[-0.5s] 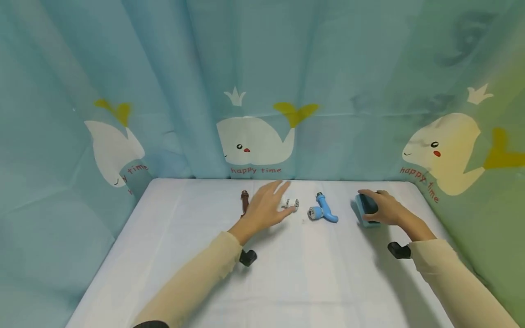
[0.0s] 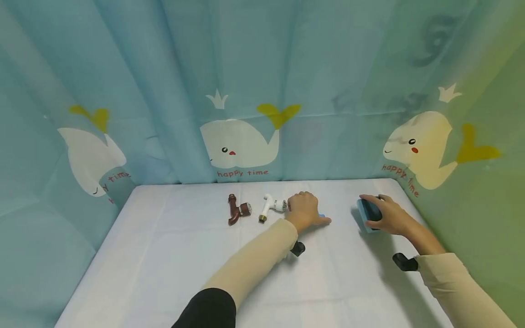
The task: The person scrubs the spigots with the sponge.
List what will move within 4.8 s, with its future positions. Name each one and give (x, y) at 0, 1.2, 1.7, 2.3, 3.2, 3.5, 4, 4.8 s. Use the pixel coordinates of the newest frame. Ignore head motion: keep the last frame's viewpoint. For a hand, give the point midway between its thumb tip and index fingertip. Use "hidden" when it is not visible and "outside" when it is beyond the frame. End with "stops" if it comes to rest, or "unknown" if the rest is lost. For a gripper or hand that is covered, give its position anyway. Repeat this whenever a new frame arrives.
blue sponge: (369, 214) (356, 212) (327, 196) (297, 200) (305, 202) (304, 203) (295, 197) (299, 210)
blue spigot: (321, 216) (297, 191) (292, 195) (284, 187) (281, 196) (281, 196) (282, 210) (280, 203)
left hand: (319, 213) (288, 183) (288, 187) (284, 189) (279, 194) (280, 194) (282, 202) (281, 202)
right hand: (363, 212) (350, 210) (325, 194) (297, 201) (298, 203) (297, 206) (294, 206) (296, 216)

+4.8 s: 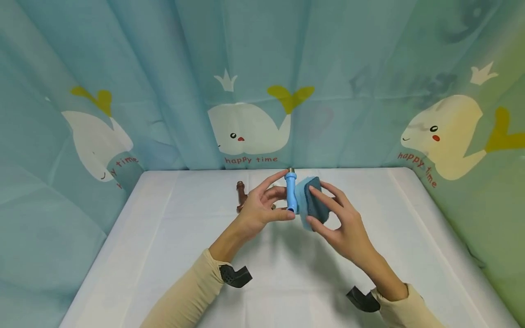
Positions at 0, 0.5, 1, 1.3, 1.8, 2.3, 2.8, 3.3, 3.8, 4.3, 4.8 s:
blue sponge: (313, 201) (315, 189) (315, 191) (317, 197) (313, 191) (308, 196) (312, 201) (310, 203) (304, 211) (301, 210) (300, 210)
blue spigot: (291, 193) (295, 203) (296, 212) (296, 217) (289, 207) (286, 202) (284, 203) (284, 206) (282, 207) (285, 201) (282, 198)
left hand: (292, 192) (294, 199) (296, 212) (295, 220) (288, 208) (284, 200) (284, 204) (287, 209) (286, 211) (286, 205) (283, 198)
right hand: (308, 207) (305, 206) (315, 189) (319, 192) (311, 195) (303, 207) (311, 207) (303, 217) (304, 217) (303, 217) (299, 211)

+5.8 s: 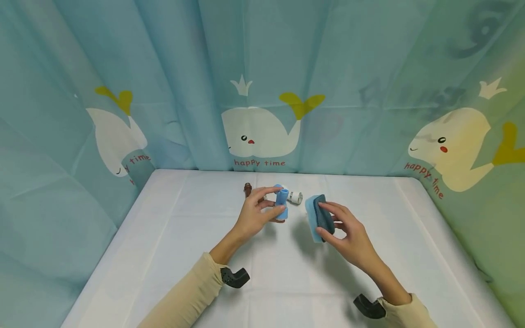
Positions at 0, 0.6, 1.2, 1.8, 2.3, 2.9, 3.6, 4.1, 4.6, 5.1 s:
blue sponge: (319, 218) (320, 222) (321, 224) (321, 224) (321, 225) (319, 221) (296, 208) (300, 203) (295, 201) (307, 198)
blue spigot: (281, 201) (280, 209) (280, 221) (277, 206) (279, 205) (279, 204) (277, 195) (276, 196) (274, 195) (281, 203)
left hand: (282, 200) (284, 204) (284, 221) (277, 205) (275, 198) (277, 201) (276, 194) (273, 196) (272, 197) (278, 205)
right hand: (319, 219) (320, 222) (321, 224) (321, 224) (321, 224) (317, 221) (292, 210) (293, 208) (292, 203) (297, 203)

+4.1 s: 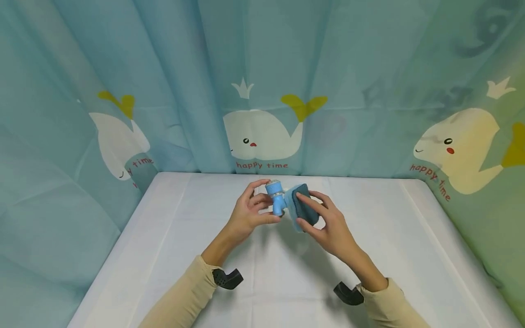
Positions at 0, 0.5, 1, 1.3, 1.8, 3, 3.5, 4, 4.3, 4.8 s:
blue sponge: (303, 207) (298, 204) (310, 201) (311, 202) (300, 207) (297, 194) (296, 195) (297, 197) (302, 196) (300, 208)
blue spigot: (278, 200) (276, 199) (284, 206) (284, 208) (280, 201) (281, 211) (281, 205) (278, 205) (280, 204) (279, 200)
left hand: (275, 199) (274, 200) (280, 209) (280, 211) (278, 203) (280, 206) (280, 206) (279, 206) (277, 204) (278, 202)
right hand: (296, 212) (295, 206) (300, 207) (303, 207) (299, 207) (293, 208) (297, 198) (296, 202) (302, 201) (300, 210)

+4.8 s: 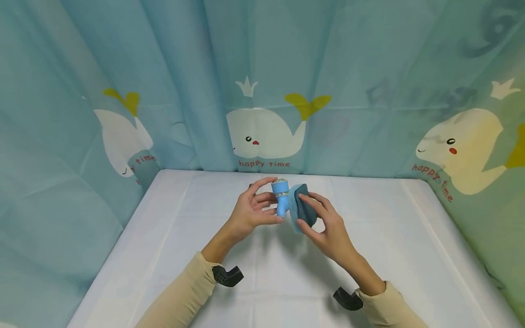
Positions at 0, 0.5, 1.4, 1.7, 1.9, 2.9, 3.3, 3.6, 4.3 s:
blue sponge: (302, 207) (301, 206) (304, 197) (299, 199) (296, 203) (301, 208) (305, 206) (308, 205) (312, 208)
blue spigot: (281, 199) (280, 196) (279, 202) (279, 209) (280, 215) (281, 198) (280, 196) (277, 198) (275, 203)
right hand: (302, 208) (297, 211) (295, 211) (292, 214) (291, 217) (298, 209) (301, 208) (307, 208) (312, 211)

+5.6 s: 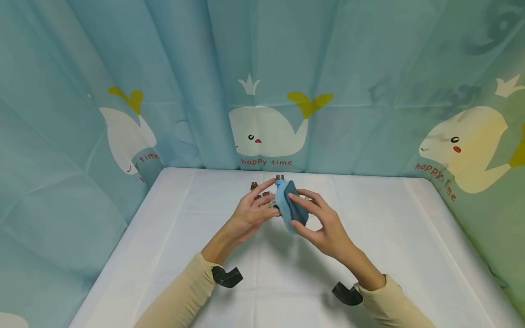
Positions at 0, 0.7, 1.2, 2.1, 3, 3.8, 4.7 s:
blue sponge: (293, 206) (298, 203) (303, 196) (303, 192) (313, 194) (317, 196) (320, 196)
blue spigot: (279, 190) (279, 192) (281, 197) (279, 203) (274, 205) (272, 222) (276, 215)
left hand: (274, 194) (273, 189) (275, 192) (274, 197) (278, 206) stops
right hand: (293, 210) (293, 205) (296, 203) (297, 202) (309, 202) (312, 204) (315, 203)

